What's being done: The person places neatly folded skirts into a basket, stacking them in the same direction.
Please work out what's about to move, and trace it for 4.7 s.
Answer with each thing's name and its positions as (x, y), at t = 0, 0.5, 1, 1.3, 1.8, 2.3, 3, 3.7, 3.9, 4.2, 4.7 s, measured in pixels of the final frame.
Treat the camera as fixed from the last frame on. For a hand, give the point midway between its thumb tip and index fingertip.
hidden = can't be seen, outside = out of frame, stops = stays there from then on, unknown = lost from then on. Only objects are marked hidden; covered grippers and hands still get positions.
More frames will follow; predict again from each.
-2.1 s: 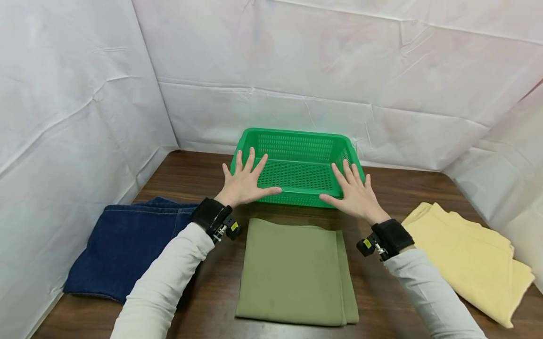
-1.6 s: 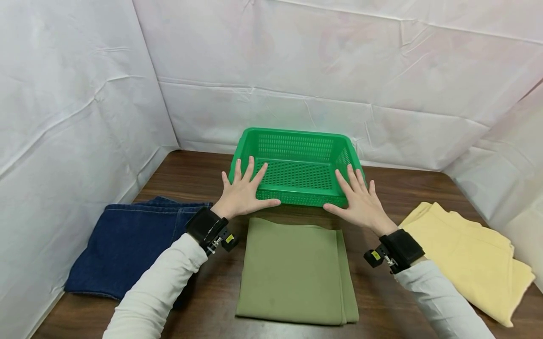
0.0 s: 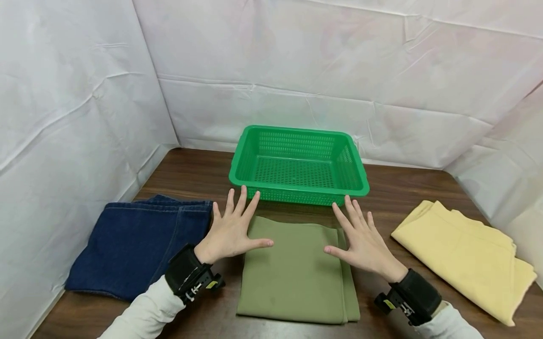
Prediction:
left hand: (265, 218) (265, 226) (268, 236) (268, 240) unknown
right hand: (330, 227) (328, 234) (327, 240) unknown

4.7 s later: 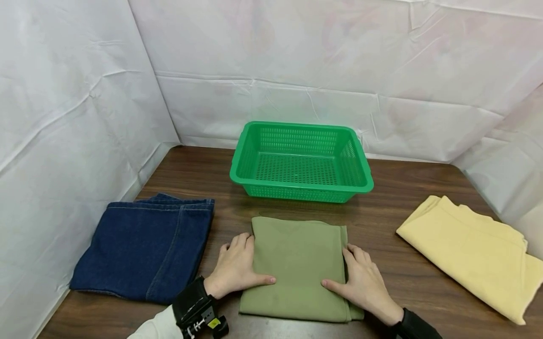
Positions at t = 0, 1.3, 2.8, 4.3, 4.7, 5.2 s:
folded olive green skirt: (300, 269) (299, 268) (300, 271) (301, 269) (303, 264) (304, 253)
left hand: (262, 258) (263, 252) (268, 253) (264, 245) (263, 240) (263, 230)
right hand: (332, 265) (330, 265) (326, 259) (330, 255) (331, 251) (333, 241)

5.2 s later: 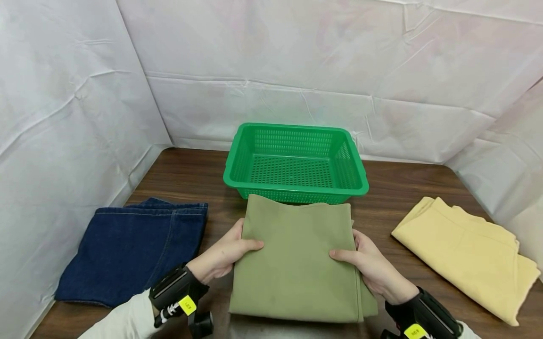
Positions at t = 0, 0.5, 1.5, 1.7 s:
folded olive green skirt: (300, 258) (300, 245) (300, 220) (300, 215)
left hand: (258, 235) (256, 222) (262, 200) (263, 198)
right hand: (330, 245) (330, 233) (329, 208) (328, 204)

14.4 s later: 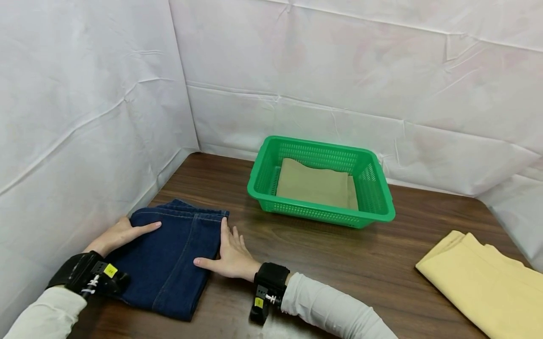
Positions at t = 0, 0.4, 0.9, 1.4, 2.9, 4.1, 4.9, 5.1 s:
folded blue denim skirt: (164, 257) (164, 257) (178, 261) (203, 270) (292, 292) (308, 298) (312, 300) (313, 300)
left hand: (139, 229) (141, 233) (147, 231) (166, 236) (246, 268) (273, 277) (283, 292) (284, 293)
right hand: (208, 238) (209, 240) (223, 240) (249, 247) (339, 275) (351, 296) (346, 297) (346, 298)

